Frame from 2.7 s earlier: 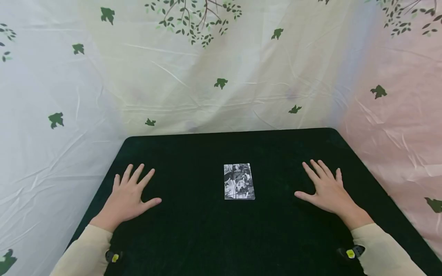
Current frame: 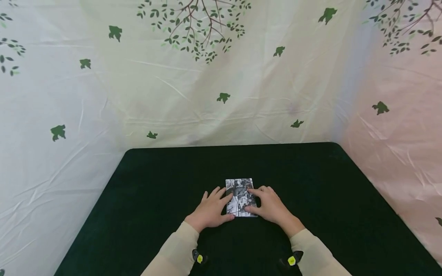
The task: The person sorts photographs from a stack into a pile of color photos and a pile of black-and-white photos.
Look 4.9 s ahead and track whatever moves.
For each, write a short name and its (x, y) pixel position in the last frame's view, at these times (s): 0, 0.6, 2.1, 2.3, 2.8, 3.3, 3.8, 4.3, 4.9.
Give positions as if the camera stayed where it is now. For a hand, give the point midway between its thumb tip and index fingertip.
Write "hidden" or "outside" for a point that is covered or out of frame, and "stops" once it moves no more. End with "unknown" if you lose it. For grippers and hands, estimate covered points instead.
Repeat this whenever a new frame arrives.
black-and-white photo of a busy scene: (241, 198) (241, 196) (238, 189) (233, 188) (215, 190) (201, 193) (195, 198) stops
right hand: (247, 199) (249, 195) (251, 187) (246, 185) (228, 188) (213, 192) (207, 197) stops

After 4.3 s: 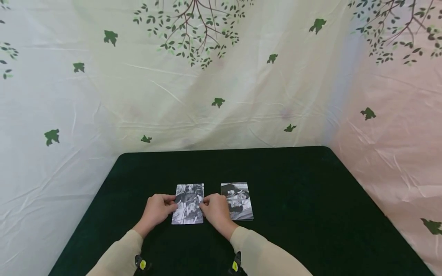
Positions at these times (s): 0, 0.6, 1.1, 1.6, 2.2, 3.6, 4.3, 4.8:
black-and-white portrait photo with stripes: (237, 201) (237, 201) (237, 201) (237, 201) (237, 201) (234, 200) (229, 206) (235, 210)
left hand: (178, 201) (178, 202) (178, 201) (188, 194) (218, 195) (225, 203) (225, 207) (226, 209)
right hand: (201, 202) (202, 203) (202, 202) (209, 196) (250, 190) (247, 198) (247, 203) (249, 205)

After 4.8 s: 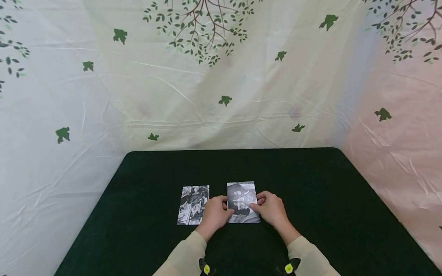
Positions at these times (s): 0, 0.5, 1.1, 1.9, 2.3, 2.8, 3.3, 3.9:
black-and-white portrait photo with stripes: (242, 202) (242, 195) (241, 193) (243, 195) (243, 194) (228, 195) (210, 197) (198, 199)
left hand: (231, 205) (232, 197) (230, 191) (231, 193) (230, 193) (216, 192) (196, 195) (186, 198)
right hand: (254, 201) (254, 193) (254, 189) (256, 192) (256, 191) (242, 193) (223, 194) (212, 196)

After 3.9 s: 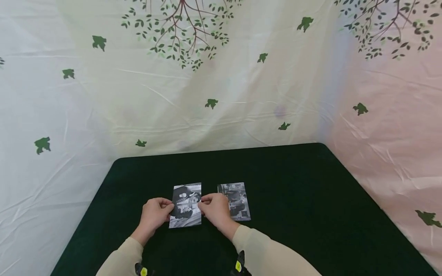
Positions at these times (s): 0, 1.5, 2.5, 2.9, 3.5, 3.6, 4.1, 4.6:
black-and-white portrait photo with stripes: (186, 205) (185, 207) (185, 212) (190, 219) (192, 208) stops
left hand: (174, 205) (173, 208) (174, 211) (174, 215) (180, 201) (184, 197) (214, 193) (220, 204)
right hand: (200, 202) (199, 206) (200, 208) (202, 211) (212, 195) (221, 190) (248, 185) (247, 198)

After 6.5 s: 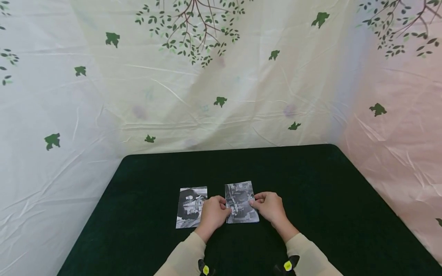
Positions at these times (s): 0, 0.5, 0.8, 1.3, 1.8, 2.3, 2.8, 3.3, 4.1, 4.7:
dark gray black-and-white photo: (241, 202) (240, 201) (239, 201) (240, 200) (240, 200) (240, 199) (235, 195) (209, 200) (192, 204) (191, 205)
left hand: (230, 206) (230, 205) (229, 204) (229, 203) (229, 203) (229, 203) (221, 196) (197, 197) (180, 203) (179, 204)
right hand: (253, 200) (253, 198) (253, 198) (253, 198) (253, 196) (254, 194) (248, 192) (223, 198) (205, 201) (204, 202)

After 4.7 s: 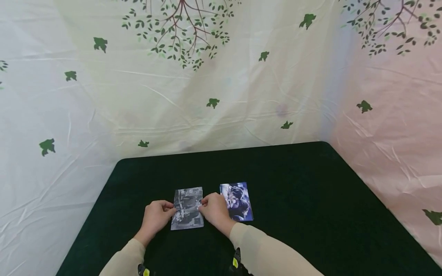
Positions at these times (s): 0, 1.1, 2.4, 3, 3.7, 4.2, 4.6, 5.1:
blue-purple color photo: (236, 202) (236, 202) (236, 202) (236, 202) (226, 199) stops
left hand: (176, 208) (176, 210) (215, 198) (222, 203) stops
right hand: (201, 205) (202, 205) (254, 195) (247, 200) (245, 203) (246, 203) (247, 203) (249, 200)

